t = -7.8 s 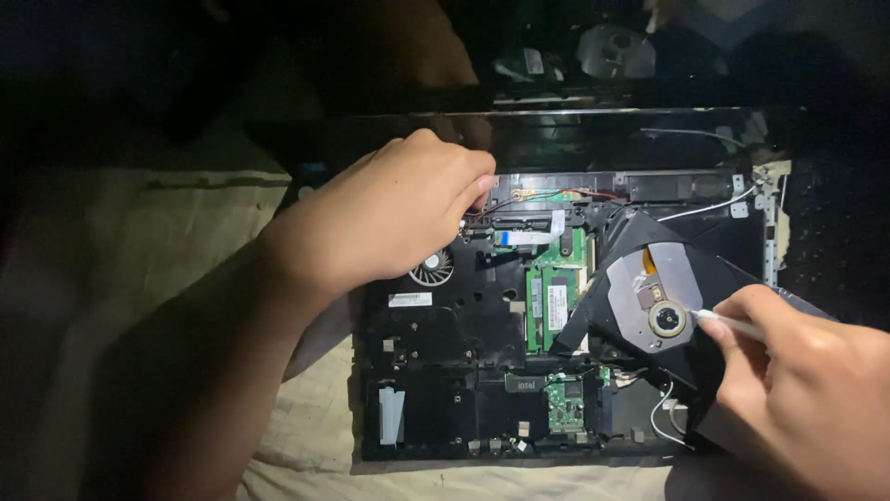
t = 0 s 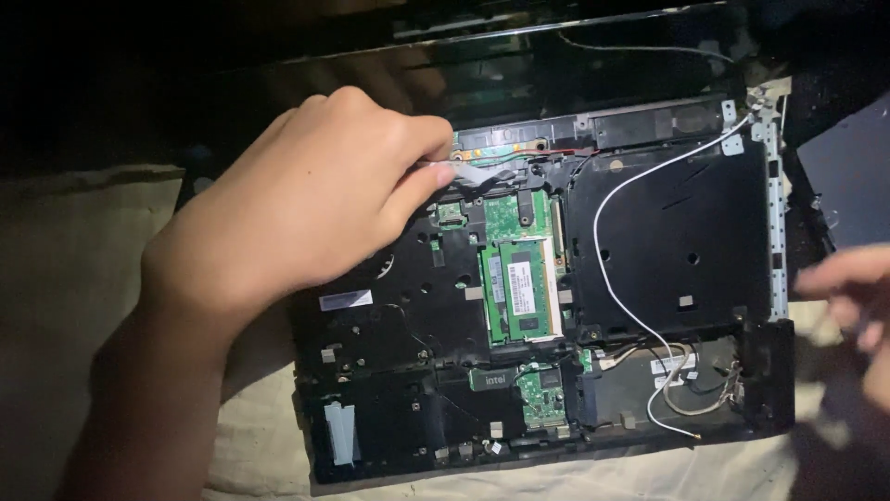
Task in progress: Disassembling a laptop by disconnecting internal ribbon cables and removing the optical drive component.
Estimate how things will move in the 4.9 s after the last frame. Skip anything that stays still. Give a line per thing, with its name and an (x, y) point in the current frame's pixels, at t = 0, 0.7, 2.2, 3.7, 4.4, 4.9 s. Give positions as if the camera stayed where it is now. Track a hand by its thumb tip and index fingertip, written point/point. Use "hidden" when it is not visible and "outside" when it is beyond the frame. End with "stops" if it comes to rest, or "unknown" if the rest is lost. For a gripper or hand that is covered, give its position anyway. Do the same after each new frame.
white screwdriver: hidden (625, 302) (632, 285) (619, 318) (738, 239) (748, 260)
left hand: (444, 168)/(393, 195) (430, 142)/(401, 185) (435, 137)/(396, 194) (455, 160)/(417, 180) (456, 159)/(425, 167) (455, 154)/(421, 164)
right hand: (839, 360)/(809, 287) (585, 303)/(598, 282) (614, 289)/(612, 274) (610, 329)/(597, 309) (789, 214)/(708, 233) (762, 233)/(722, 274)

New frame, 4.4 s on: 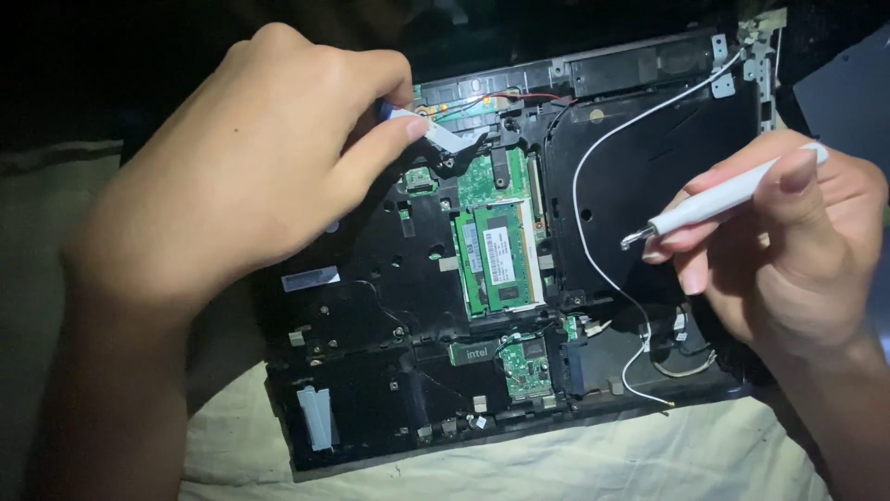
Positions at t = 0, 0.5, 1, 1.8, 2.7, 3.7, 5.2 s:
white screwdriver: (726, 196) (736, 219) (707, 230) (814, 58) (795, 69) (436, 71) (530, 59)
white ribbon cable with blue tip: (439, 135) (444, 131) (452, 137) (444, 141) (443, 145) (436, 190) (436, 190)
left hand: (419, 125)/(387, 135) (419, 119)/(383, 133) (424, 110)/(384, 136) (421, 115)/(382, 134) (424, 124)/(381, 141) (367, 108)/(298, 101) (366, 103)/(294, 87)
right hand: (781, 166)/(694, 192) (751, 189)/(709, 236) (685, 167)/(685, 241) (859, 49)/(800, 76) (810, 52)/(833, 40) (349, 78)/(422, 96) (572, 60)/(568, 98)

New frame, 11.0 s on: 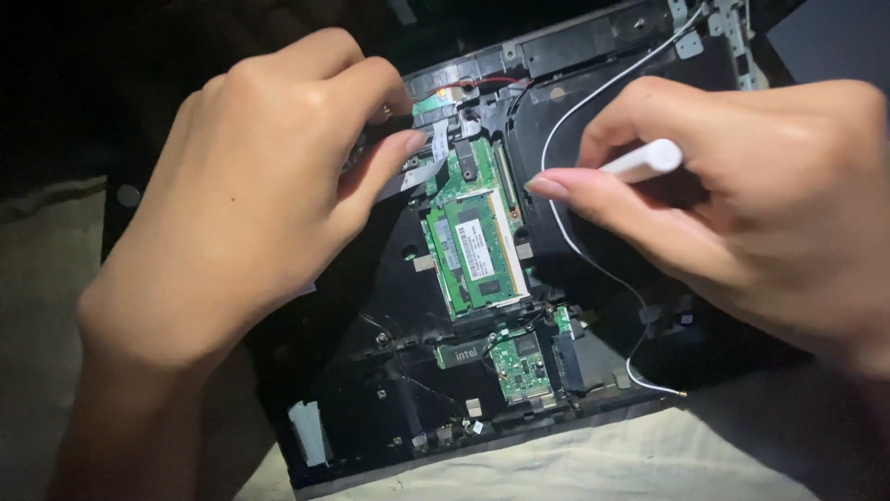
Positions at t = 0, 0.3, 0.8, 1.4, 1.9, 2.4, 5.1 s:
white screwdriver: hidden (605, 163) (665, 135) (627, 142) (600, 147) hidden hidden

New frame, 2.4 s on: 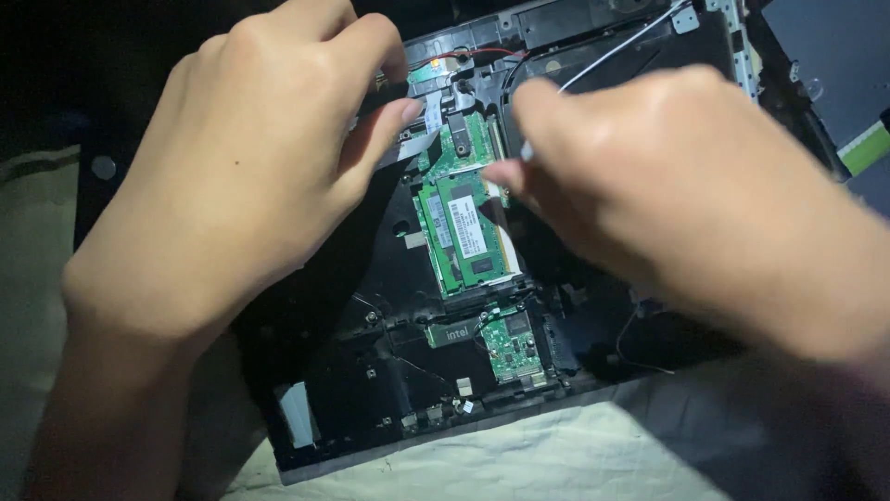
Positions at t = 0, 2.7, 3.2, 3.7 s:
right hand: (504, 174)/(568, 152) (618, 380)/(630, 380) (624, 389)/(641, 409) (613, 421)/(665, 404)

